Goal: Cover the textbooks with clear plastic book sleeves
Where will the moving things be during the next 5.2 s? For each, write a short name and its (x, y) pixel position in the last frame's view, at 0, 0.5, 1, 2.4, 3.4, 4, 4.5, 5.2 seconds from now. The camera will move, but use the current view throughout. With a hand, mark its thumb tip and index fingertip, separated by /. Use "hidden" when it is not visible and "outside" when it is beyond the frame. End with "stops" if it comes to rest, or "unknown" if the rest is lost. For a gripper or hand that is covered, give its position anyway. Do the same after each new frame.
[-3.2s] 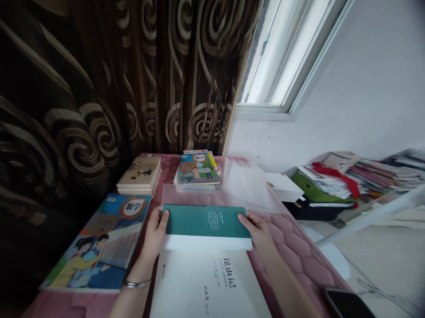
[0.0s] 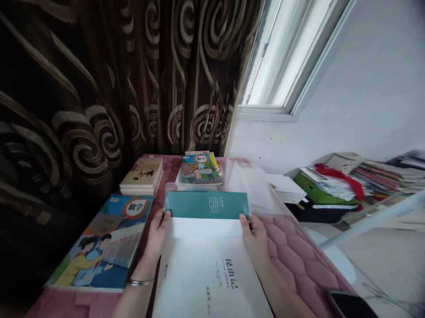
green paperback book: (207, 250) (207, 247) (207, 245) (205, 247) (204, 251) (204, 252) (197, 263) (204, 261)
clear plastic book sleeve: (207, 201) (206, 201) (206, 199) (204, 198) (200, 202) (199, 202) (198, 212) (198, 213)
left hand: (171, 212)/(170, 215) (172, 211)/(170, 218) (174, 213)/(169, 218) (172, 213)/(170, 215) (222, 302)/(220, 274) outside/(215, 304) unknown
right hand: (240, 214)/(243, 226) (241, 216)/(244, 226) (241, 216)/(242, 225) (239, 213)/(239, 221) (229, 209)/(229, 215) (229, 208)/(231, 216) (231, 223)/(231, 224) (219, 227)/(217, 215)

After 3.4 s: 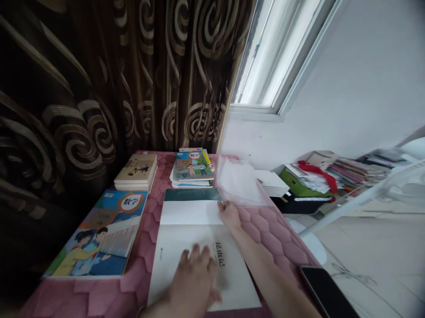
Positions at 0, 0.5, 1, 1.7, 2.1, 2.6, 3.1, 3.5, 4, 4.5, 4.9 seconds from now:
green paperback book: (197, 240) (196, 240) (190, 251) (196, 249) stops
clear plastic book sleeve: (193, 196) (192, 197) (191, 206) stops
left hand: (212, 282)/(210, 258) (204, 303)/(206, 284) unknown
right hand: (220, 202)/(219, 207) (220, 201)/(222, 208) (221, 214)/(221, 215) (210, 217)/(209, 208) (206, 217)/(207, 215) (186, 205)/(190, 196) (206, 205)/(213, 197) (206, 204)/(211, 197) (175, 204)/(183, 201) (161, 196)/(172, 196) (160, 202)/(171, 200)

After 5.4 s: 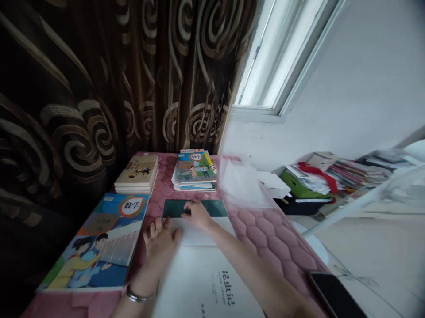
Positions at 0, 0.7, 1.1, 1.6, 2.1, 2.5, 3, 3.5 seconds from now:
left hand: (175, 230)/(168, 220) (233, 231)/(222, 215) (234, 233)/(224, 217) (234, 233)/(224, 216) (234, 232)/(223, 217) (191, 217)/(194, 209) (178, 211)/(181, 199) (179, 212)/(181, 201)
right hand: (182, 214)/(185, 210) (224, 214)/(220, 216) (223, 202)/(229, 201) (223, 210)/(230, 205) (226, 207)/(228, 205) (247, 253)/(243, 252) (251, 290)/(255, 305) (250, 291)/(249, 298)

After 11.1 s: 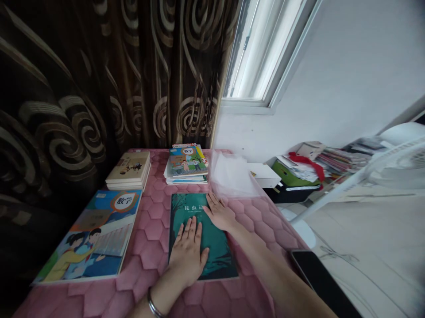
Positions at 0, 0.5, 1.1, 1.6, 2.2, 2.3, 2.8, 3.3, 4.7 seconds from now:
left hand: (205, 248)/(201, 224) (194, 205)/(190, 194) (177, 205)/(174, 200) (177, 201)/(169, 204) unknown
right hand: (203, 205)/(207, 194) (204, 206)/(207, 196) (212, 211)/(215, 203) (215, 210)/(218, 209) (214, 213)/(210, 204) (214, 214)/(209, 204) (214, 214)/(210, 204) (222, 242)/(218, 228) (226, 264)/(216, 238)

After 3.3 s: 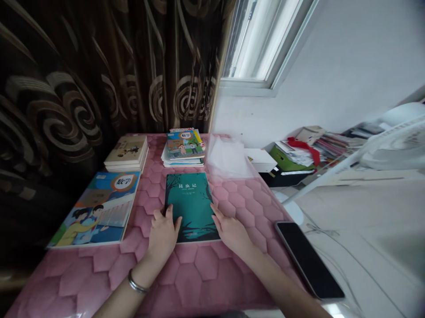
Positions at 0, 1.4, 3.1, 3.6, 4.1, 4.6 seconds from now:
green paperback book: (191, 205) (189, 206) (189, 203) (186, 187) (184, 208) (187, 211)
clear plastic book sleeve: (191, 205) (189, 206) (189, 203) (186, 187) (184, 208) (187, 211)
left hand: (177, 216)/(169, 205) (166, 219)/(164, 206) (163, 204)/(163, 200) unknown
right hand: (214, 216)/(211, 205) (217, 233)/(208, 213) (201, 196)/(199, 195) (203, 204)/(187, 196) (196, 226)/(186, 218) (201, 238)/(193, 229)

